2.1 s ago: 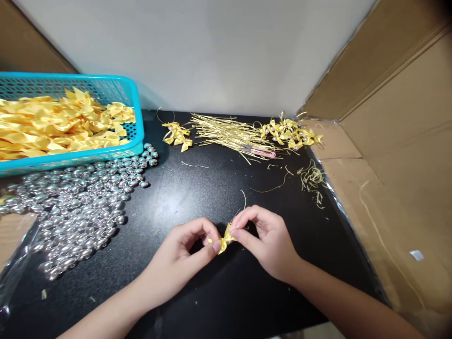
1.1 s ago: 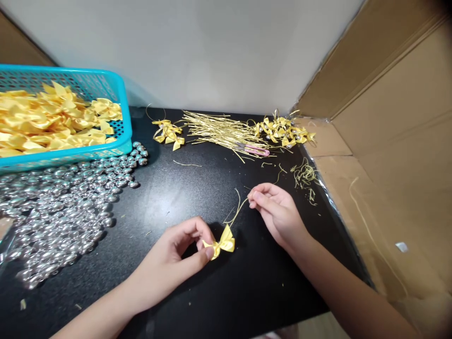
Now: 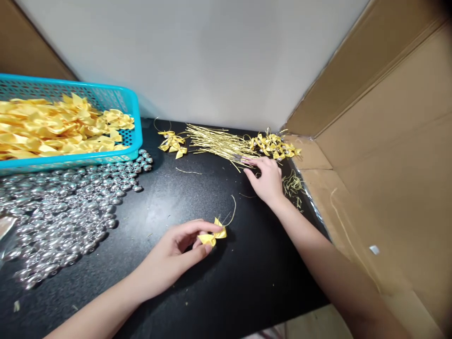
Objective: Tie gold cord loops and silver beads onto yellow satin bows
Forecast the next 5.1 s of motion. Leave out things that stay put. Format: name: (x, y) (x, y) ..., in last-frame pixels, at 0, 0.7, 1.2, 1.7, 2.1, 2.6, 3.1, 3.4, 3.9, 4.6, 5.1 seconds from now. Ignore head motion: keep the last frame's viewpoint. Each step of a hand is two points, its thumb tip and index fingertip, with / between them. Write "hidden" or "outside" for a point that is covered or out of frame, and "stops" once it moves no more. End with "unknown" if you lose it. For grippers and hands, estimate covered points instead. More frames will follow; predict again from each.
yellow satin bow: (213, 234) (210, 234) (207, 231) (207, 230) (209, 232) (208, 233) (193, 217) (174, 209) (187, 204) (215, 236) (218, 236)
pink thread snips: (246, 160) (251, 158) (226, 232) (227, 231) (226, 233) (224, 230) (247, 179) (252, 167) (236, 153) (241, 156) (241, 156)
knotted gold cord: (232, 215) (231, 214) (230, 213) (230, 213) (231, 213) (231, 212) (235, 205) stops
left hand: (215, 248)/(222, 237) (209, 242)/(219, 221) (207, 240)/(213, 213) (207, 240)/(214, 215) (208, 241)/(215, 216) (210, 240)/(216, 217) (187, 219)/(190, 192) (165, 203)/(168, 183) (183, 201)/(189, 197) (201, 229)/(213, 215) (216, 241)/(213, 231)
right hand: (247, 170)/(248, 167) (253, 162)/(250, 165) (236, 232)/(231, 236) (235, 234)/(231, 237) (232, 234)/(229, 238) (231, 228)/(230, 237) (239, 181)/(237, 181) (251, 170)/(247, 170) (236, 156)/(234, 155) (229, 230)/(222, 238) (223, 236)/(216, 229)

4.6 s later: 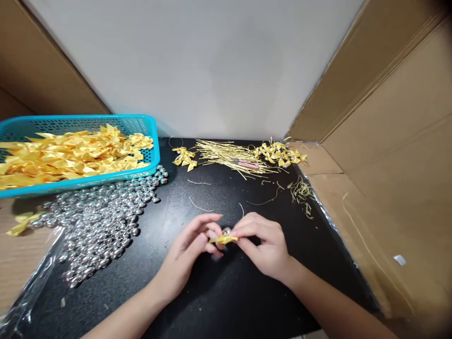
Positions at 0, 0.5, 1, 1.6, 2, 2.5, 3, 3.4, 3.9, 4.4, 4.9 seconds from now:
yellow satin bow: (223, 239) (226, 240) (223, 242) (220, 245) (228, 242) (217, 248) (221, 242) (223, 242) (217, 236) (211, 230) (208, 230)
left hand: (211, 233)/(221, 220) (225, 245)/(222, 236) (220, 241)/(220, 239) (223, 242)/(223, 253) (219, 240)/(225, 245) (216, 249)/(211, 250) (224, 248)/(223, 237) (224, 244)/(221, 244) (224, 243)/(222, 248) (219, 231)/(212, 238) (211, 227)/(212, 219)
right hand: (236, 234)/(230, 241) (230, 240)/(224, 233) (231, 252)/(222, 262) (234, 254)/(223, 263) (223, 247)/(226, 235) (223, 250)/(223, 234) (223, 252)/(230, 236) (222, 252)/(231, 237) (222, 247)/(228, 243) (259, 197)/(259, 198) (233, 237)/(235, 240)

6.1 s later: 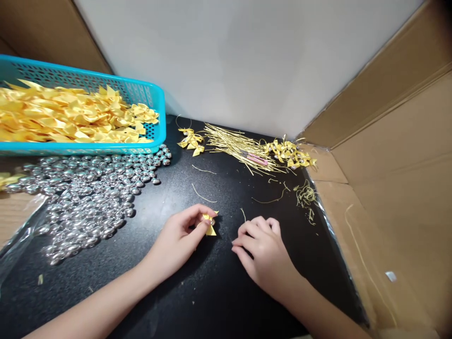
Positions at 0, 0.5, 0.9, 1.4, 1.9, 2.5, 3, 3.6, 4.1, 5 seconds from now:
yellow satin bow: (210, 224) (210, 221) (211, 222) (219, 236) (204, 210) (216, 218) (220, 225) (217, 223) (218, 223) (219, 228)
knotted gold cord: (244, 218) (236, 234) (246, 221) (233, 238) (225, 238) (243, 220) (242, 216) (241, 216) (238, 216) (248, 266)
left hand: (211, 220)/(215, 221) (211, 219)/(216, 213) (213, 222)/(221, 222) (226, 243)/(230, 251) (210, 215)/(213, 212) (216, 225)/(221, 220) (218, 231)/(223, 215) (216, 228)/(221, 212) (217, 228)/(222, 213) (216, 232)/(227, 217)
right hand: (233, 245)/(236, 249) (231, 240)/(231, 249) (249, 226)/(247, 236) (233, 240)/(230, 250) (212, 265)/(216, 250) (248, 222)/(248, 228) (245, 223)/(246, 228) (244, 226)/(244, 226) (241, 225)/(241, 232) (246, 222)/(245, 222)

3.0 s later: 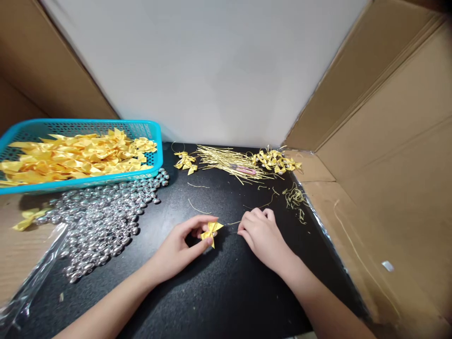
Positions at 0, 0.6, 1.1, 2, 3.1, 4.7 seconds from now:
yellow satin bow: (211, 232) (209, 230) (210, 230) (211, 234) (226, 285) (10, 235)
knotted gold cord: (234, 223) (233, 223) (231, 224) (244, 269) stops
left hand: (212, 238)/(217, 224) (211, 236)/(215, 222) (211, 236)/(216, 222) (212, 240)/(221, 225) (218, 268)/(224, 260) outside
right hand: (240, 230)/(241, 234) (238, 232)/(238, 232) (236, 233)/(237, 239) (237, 227)/(236, 228) (261, 273)/(260, 274) (254, 270)/(254, 258)

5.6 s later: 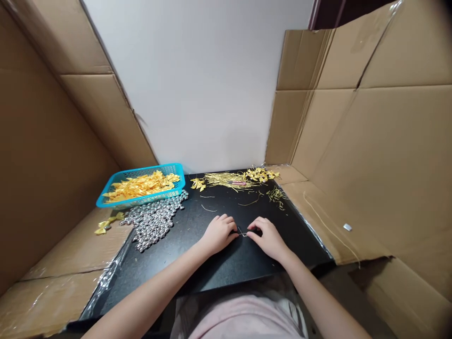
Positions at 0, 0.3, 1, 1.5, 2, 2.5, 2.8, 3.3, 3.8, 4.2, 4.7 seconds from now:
knotted gold cord: (242, 234) (239, 230) (223, 207) (231, 217) (227, 222) (256, 215) (314, 189) (310, 193) (307, 195) hidden hidden
short gold cord scrap: (208, 209) (208, 209) (208, 209) (208, 209) (208, 209) (208, 209) (208, 209) (208, 209) (208, 209) (208, 209) (215, 202)
left hand: (239, 232)/(240, 224) (236, 230)/(238, 221) (223, 205)/(220, 210) (225, 233)/(223, 240) (212, 230)/(216, 228) (237, 232)/(238, 240) (228, 233)/(228, 237) (223, 233)/(223, 237) (222, 232)/(222, 238) (218, 226)/(210, 213) (218, 207)/(218, 198)
right hand: (248, 232)/(248, 233) (241, 238)/(240, 231) (235, 203)/(224, 205) (230, 208)/(230, 208) (225, 205)/(224, 206) (263, 188)/(258, 192) (310, 183)/(311, 180) unknown

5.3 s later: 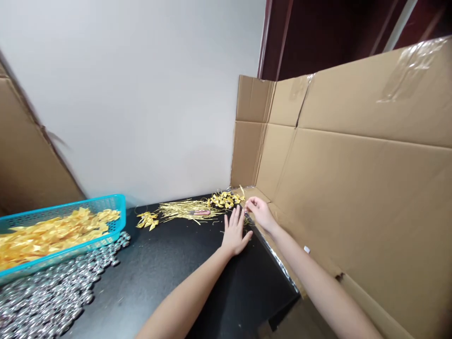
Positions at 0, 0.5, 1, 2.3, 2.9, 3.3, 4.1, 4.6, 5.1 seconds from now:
pink thread snips: (201, 213) (201, 213) (201, 213) (201, 213) (201, 199) (179, 199) (179, 205) (179, 205) (184, 199)
gold twist tie: (244, 194) (206, 233) (189, 257) (179, 239) (169, 213) (166, 207) (168, 209) (167, 208) (162, 205)
left hand: (251, 228)/(248, 213) (203, 222)/(208, 224) (182, 234)/(184, 235) (179, 227)/(180, 229) (173, 212)/(171, 220) (165, 211)/(165, 218) (167, 213)/(166, 220) (167, 212)/(165, 221) (162, 204)/(162, 211)
right hand: (243, 199)/(242, 201) (206, 235)/(212, 241) (192, 275)/(195, 267) (206, 226)/(206, 224) (199, 201)/(201, 200) (180, 198)/(185, 216) (178, 201)/(190, 217) (178, 202)/(190, 217) (186, 194)/(189, 211)

